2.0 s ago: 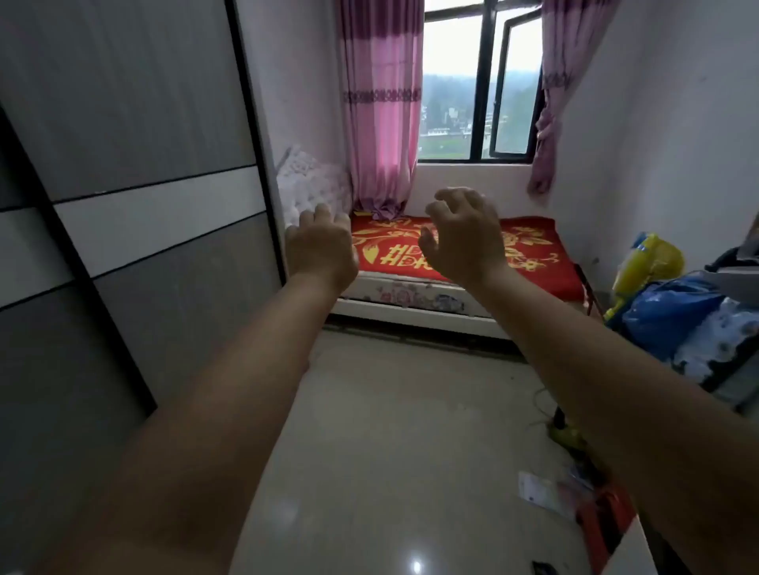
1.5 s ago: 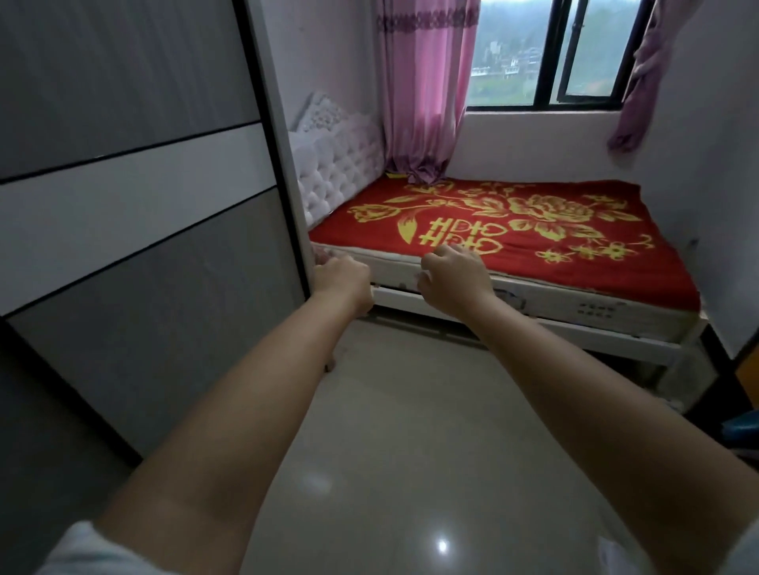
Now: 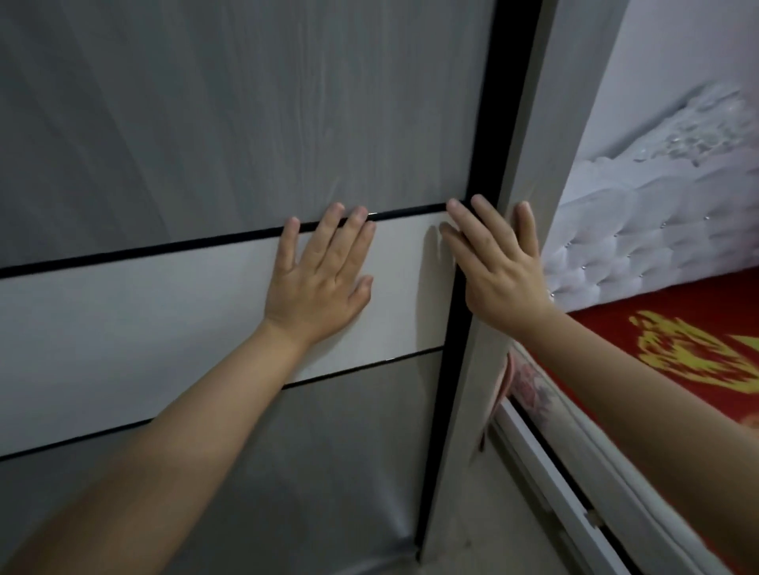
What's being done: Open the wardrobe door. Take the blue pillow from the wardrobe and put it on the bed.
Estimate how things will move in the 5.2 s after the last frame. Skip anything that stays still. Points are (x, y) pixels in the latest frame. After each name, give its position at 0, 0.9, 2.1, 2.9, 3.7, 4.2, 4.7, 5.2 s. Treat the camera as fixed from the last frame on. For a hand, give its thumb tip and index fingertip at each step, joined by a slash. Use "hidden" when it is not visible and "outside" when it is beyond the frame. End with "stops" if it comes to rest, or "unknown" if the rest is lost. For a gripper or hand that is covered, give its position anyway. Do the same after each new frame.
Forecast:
gray sliding wardrobe door with white stripe: (219, 326) (60, 350) outside outside outside stops
plain blue pillow: hidden (379, 447) (379, 447) (379, 447) (379, 447) (379, 447) (379, 447) (333, 421)
left hand: (363, 262)/(363, 212) (158, 294)/(136, 248) outside outside outside (52, 566)/(75, 556) (259, 442)/(265, 432) (322, 453)/(319, 455)
right hand: (481, 241)/(452, 220) (358, 277)/(359, 227) outside outside outside outside (346, 443)/(355, 437) (380, 441)/(394, 433)

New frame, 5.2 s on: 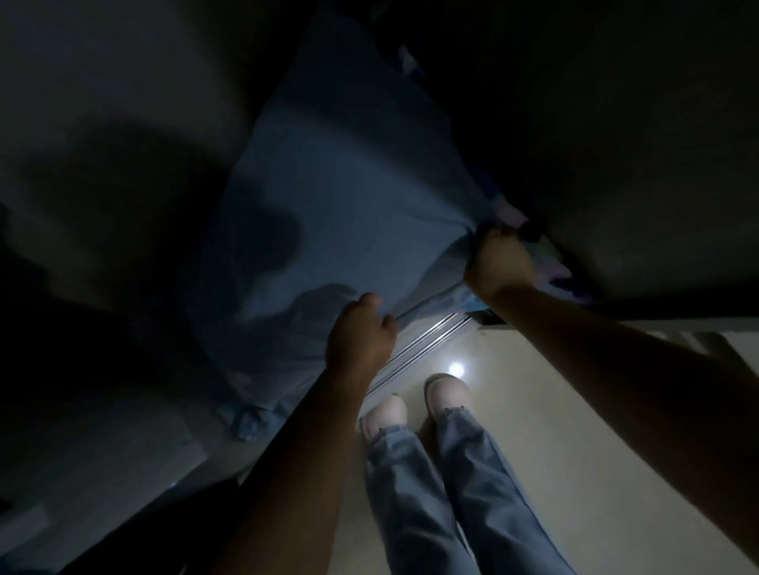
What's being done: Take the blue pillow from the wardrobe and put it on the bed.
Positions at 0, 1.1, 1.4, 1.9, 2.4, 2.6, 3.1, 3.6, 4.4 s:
plain blue pillow: (332, 225) (311, 282) (290, 341) outside hidden hidden hidden hidden outside
left hand: (378, 316)/(370, 318) (430, 337)/(406, 367) (346, 465)/(305, 520) outside unknown
right hand: (475, 255)/(491, 231) (496, 293)/(482, 257) (393, 325)/(369, 324) outside unknown

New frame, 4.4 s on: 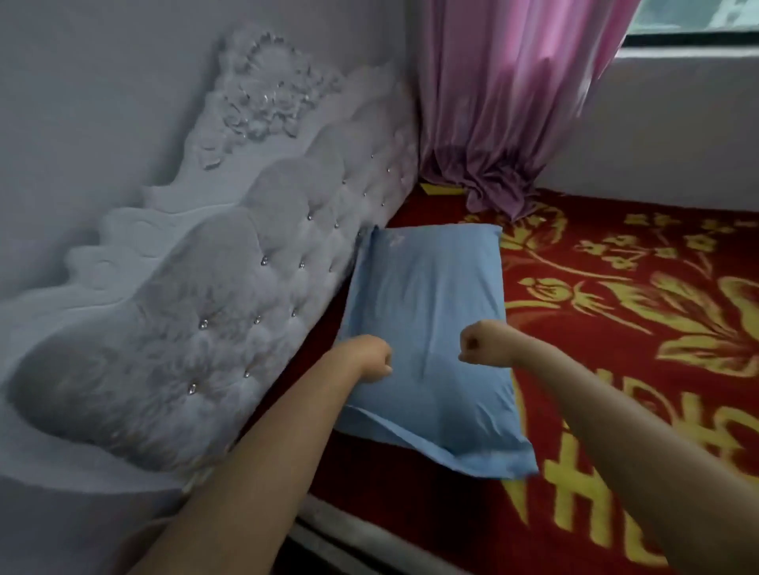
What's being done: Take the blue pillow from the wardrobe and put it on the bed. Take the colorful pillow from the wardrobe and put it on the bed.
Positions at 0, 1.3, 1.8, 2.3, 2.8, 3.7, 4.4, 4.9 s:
plain blue pillow: (429, 332) (427, 353) (436, 309) (436, 243) stops
left hand: (385, 365)/(379, 367) (386, 354)/(370, 354) (367, 239)/(359, 249) (387, 267)/(388, 265) (389, 259)/(390, 257) outside unknown
right hand: (461, 355)/(472, 360) (465, 351)/(484, 353) (471, 242)/(472, 249) (441, 264)/(452, 257) (420, 268)/(422, 265) outside unknown

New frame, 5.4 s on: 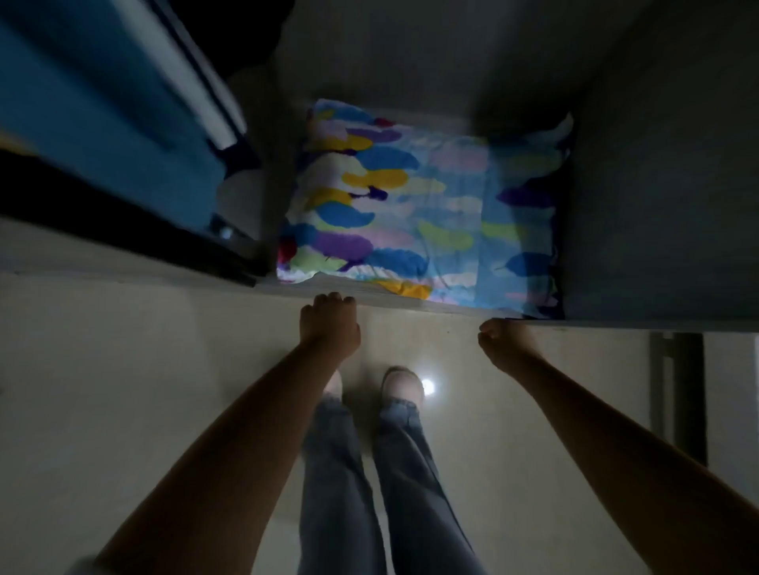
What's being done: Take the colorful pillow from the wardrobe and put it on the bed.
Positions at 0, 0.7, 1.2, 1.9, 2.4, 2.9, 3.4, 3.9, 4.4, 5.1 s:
colorful feather-print pillow: (421, 213) (425, 217) (437, 211) (556, 295) outside hidden hidden hidden outside outside
left hand: (349, 317)/(343, 306) (442, 295)/(436, 280) (454, 264)/(449, 251) (643, 268)/(723, 297) outside unknown
right hand: (484, 337)/(475, 349) (542, 299)/(561, 293) (554, 289)/(552, 288) (681, 377)/(685, 395) outside unknown

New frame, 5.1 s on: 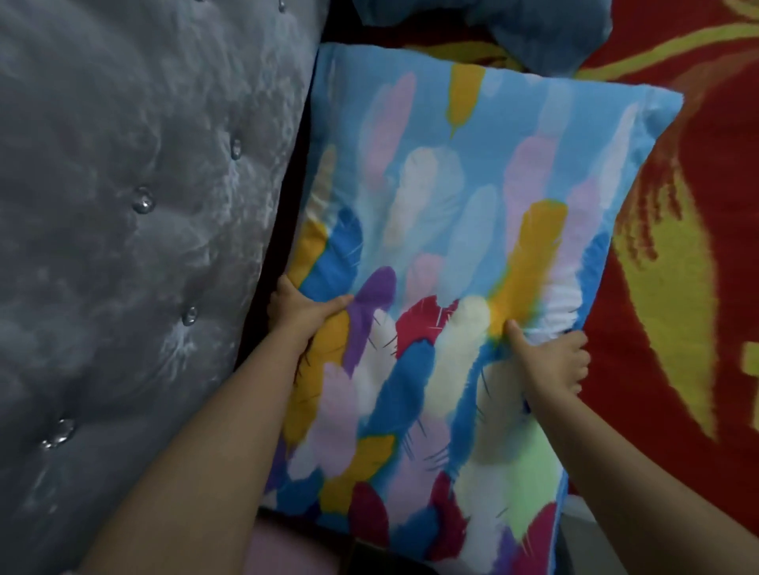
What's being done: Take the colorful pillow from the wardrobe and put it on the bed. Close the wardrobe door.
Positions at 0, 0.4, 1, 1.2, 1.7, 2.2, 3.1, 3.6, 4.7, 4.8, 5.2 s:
colorful feather-print pillow: (433, 302) (439, 276) (429, 238) (432, 244) (447, 269) (447, 269) hidden hidden hidden hidden hidden
left hand: (351, 297)/(292, 281) (326, 227)/(287, 226) (341, 283)/(300, 229) (343, 307)/(324, 265) (408, 552)/(366, 538) unknown
right hand: (512, 325)/(567, 342) (588, 281)/(605, 294) (509, 286)/(524, 275) (504, 328)/(491, 288) (564, 424)/(531, 388) unknown

